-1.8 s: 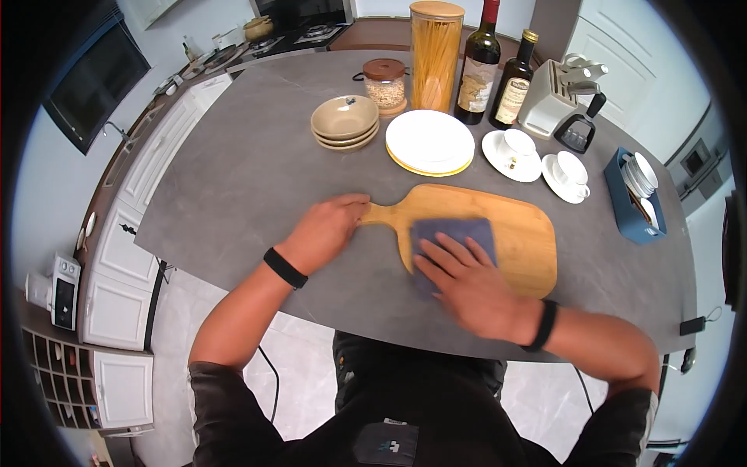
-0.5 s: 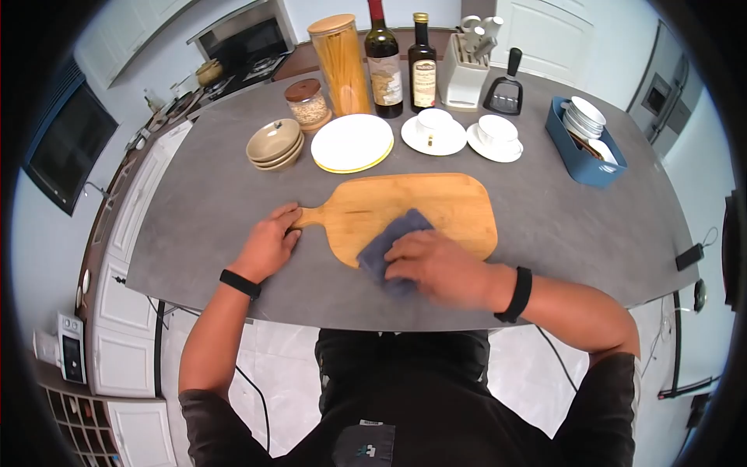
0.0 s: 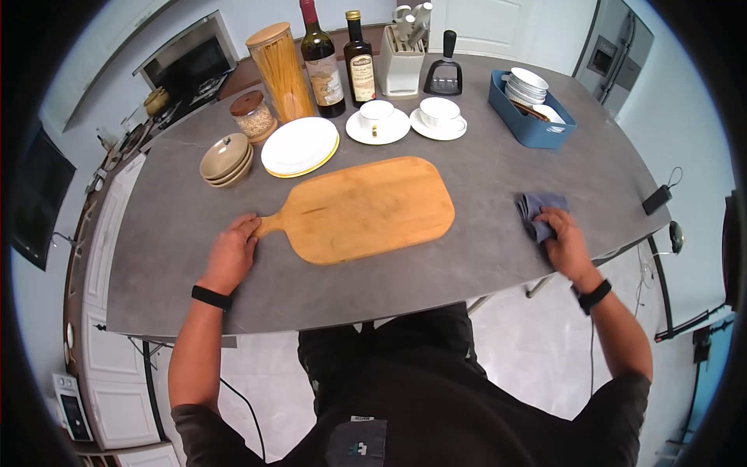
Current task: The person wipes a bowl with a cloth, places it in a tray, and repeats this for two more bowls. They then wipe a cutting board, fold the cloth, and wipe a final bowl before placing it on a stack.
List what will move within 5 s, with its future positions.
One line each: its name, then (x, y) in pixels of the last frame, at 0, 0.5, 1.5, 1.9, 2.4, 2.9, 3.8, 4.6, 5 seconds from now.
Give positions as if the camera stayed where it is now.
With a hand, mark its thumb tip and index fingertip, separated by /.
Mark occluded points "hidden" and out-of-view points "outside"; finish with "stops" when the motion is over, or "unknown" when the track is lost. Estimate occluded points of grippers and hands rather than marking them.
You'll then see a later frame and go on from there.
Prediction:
blue-gray cloth: (542, 215) (407, 290) (511, 200) (497, 206) (497, 206) (495, 206) (495, 201) (459, 161) (359, 154)
tan ceramic bowl: (224, 156) (224, 156) (224, 156) (224, 156) (224, 156) (224, 156) (226, 155) (285, 164) (329, 169)
left hand: (255, 241)/(259, 221) (248, 238)/(254, 220) (312, 218)/(313, 182) (412, 284)/(395, 277) (387, 301)/(414, 284) (343, 317)/(370, 288) (214, 170)/(208, 180) (250, 163)/(269, 162) (299, 158)/(319, 154)
right hand: (552, 243)/(540, 221) (441, 321)/(412, 315) (514, 199)/(510, 185) (497, 193)/(496, 173) (498, 192)/(498, 170) (495, 191)/(494, 171) (495, 189)/(499, 176) (464, 138)/(460, 136) (353, 159)/(353, 143)

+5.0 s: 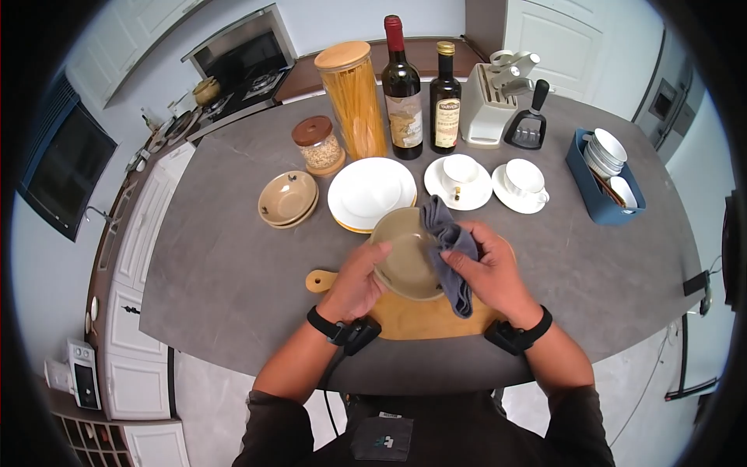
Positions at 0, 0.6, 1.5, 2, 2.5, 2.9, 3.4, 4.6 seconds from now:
blue-gray cloth: (452, 251) (432, 260) (444, 290) (456, 257) (459, 253) (459, 273) (478, 256) (438, 290)
tan ceramic bowl: (413, 253) (421, 271) (419, 279) (418, 276) (419, 277) (418, 279) (416, 275) (415, 273)
left hand: (385, 243)/(403, 231) (396, 257)/(421, 240) (397, 267)/(420, 242) (393, 265)/(416, 241) (401, 267)/(421, 240) (400, 269)/(420, 241) (388, 256)/(416, 243) (408, 286)/(402, 231)
right hand: (445, 257)/(446, 235) (442, 300)/(425, 266) (434, 330)/(423, 298) (450, 281)/(441, 266) (450, 276)/(448, 268) (449, 286)/(457, 271) (493, 237)/(476, 231) (447, 305)/(435, 283)

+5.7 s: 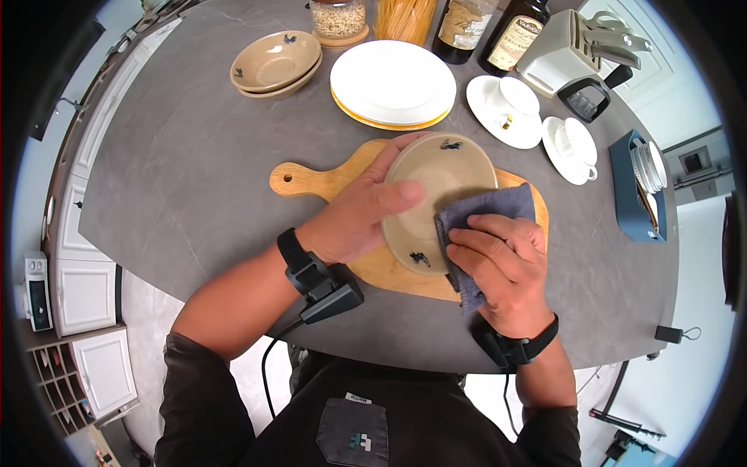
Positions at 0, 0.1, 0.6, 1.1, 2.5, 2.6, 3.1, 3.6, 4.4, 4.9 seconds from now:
blue-gray cloth: (481, 237) (488, 229) (473, 239) (481, 233) (479, 243) (477, 235) (477, 235) (478, 230) (483, 227) (464, 278)
tan ceramic bowl: (438, 204) (435, 207) (445, 212) (448, 218) (440, 191) (437, 182) (440, 193) (439, 190) (445, 211) (445, 211)
left hand: (416, 184)/(433, 141) (404, 178)/(442, 147) (446, 226)/(452, 149) (449, 233)/(458, 155) (435, 197)/(436, 144) (431, 189)/(431, 143) (420, 173)/(427, 138) (420, 162)/(430, 145) (444, 194)/(450, 164) (435, 186)/(446, 163)
right hand: (468, 272)/(458, 249) (474, 264)/(467, 247) (472, 270)/(462, 251) (478, 260)/(475, 235) (482, 267)/(474, 238) (477, 262)/(468, 231) (472, 259)/(466, 240) (472, 249)/(470, 227) (485, 250)/(475, 217) (463, 296)/(456, 271)

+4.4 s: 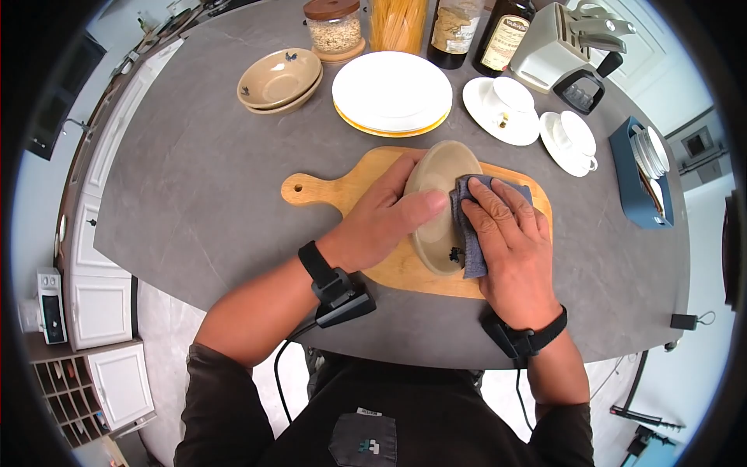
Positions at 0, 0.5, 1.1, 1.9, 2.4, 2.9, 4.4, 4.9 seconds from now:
blue-gray cloth: (484, 222) (467, 270) (477, 241) (480, 226) (471, 255) stops
left hand: (441, 191)/(448, 164) (431, 184)/(444, 163) (442, 218)/(433, 149) (426, 195)/(434, 157) (436, 219)/(444, 157) stops
right hand: (488, 245)/(475, 212) (469, 289)/(458, 262) (474, 265)/(456, 234) (476, 251)/(464, 234) (470, 285)/(452, 255) (471, 275)/(451, 256) (470, 278)/(446, 255) (471, 273)/(446, 239)

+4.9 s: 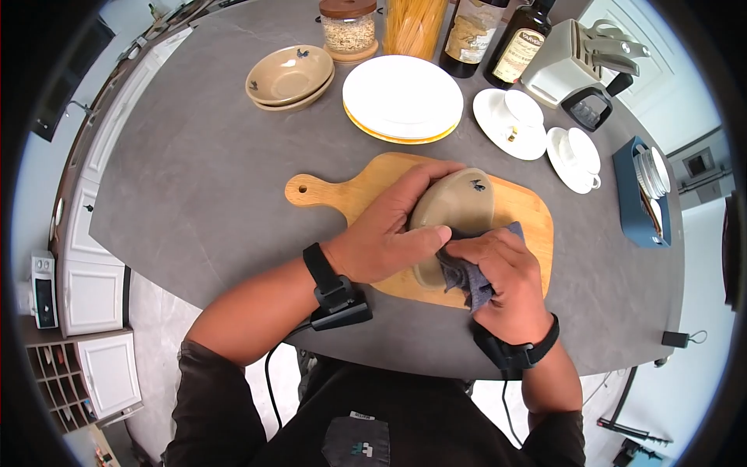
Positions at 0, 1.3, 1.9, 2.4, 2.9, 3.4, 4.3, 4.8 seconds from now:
blue-gray cloth: (476, 264) (478, 267) (499, 236) (479, 270) (483, 273) (478, 273) (549, 230) (513, 246)
tan ceramic bowl: (451, 226) (451, 230) (451, 226) (466, 226) (457, 239) (453, 237) (453, 225) (451, 226)
left hand: (449, 234)/(459, 168) (448, 237)/(459, 172) (459, 241)/(450, 165) (452, 262)/(463, 178) (462, 262)/(465, 173) (456, 251)/(463, 170) (445, 224)/(448, 164) (424, 207)/(443, 163)
right hand: (474, 286)/(452, 252) (471, 290)/(456, 263) (491, 266)/(479, 243) (476, 288)/(465, 264) (473, 295)/(463, 272) (469, 312)/(452, 254) (597, 210)/(573, 193) (499, 290)/(533, 180)

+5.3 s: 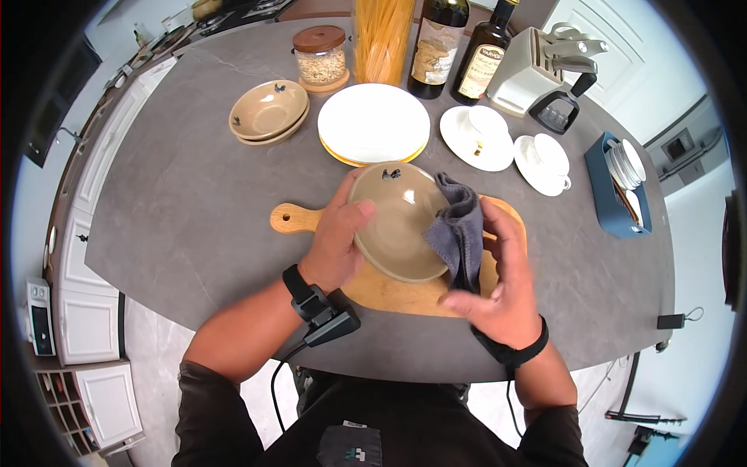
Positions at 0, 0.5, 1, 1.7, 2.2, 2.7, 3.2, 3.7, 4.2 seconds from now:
blue-gray cloth: (459, 230) (482, 226) (494, 236) (445, 265) (458, 257) (450, 278) (445, 282) (457, 259) (453, 268)
tan ceramic bowl: (402, 222) (406, 222) (405, 225) (407, 235) (412, 244) (412, 245) (416, 245) (419, 239) (425, 243)
left hand: (366, 198)/(393, 170) (366, 199)/(390, 176) (368, 203)/(389, 174) (406, 240)/(402, 180) (413, 255)/(413, 186) (414, 256)/(415, 189) (417, 265)/(416, 189) (423, 261)/(416, 184) (424, 271)/(420, 186)
right hand: (438, 299)/(494, 197) (495, 244)/(499, 197) (497, 228)/(495, 210) (457, 299)/(459, 286) (462, 285)/(452, 253) (446, 307)/(430, 279) (438, 309)/(421, 279) (449, 290)/(434, 258) (444, 289)/(431, 259)

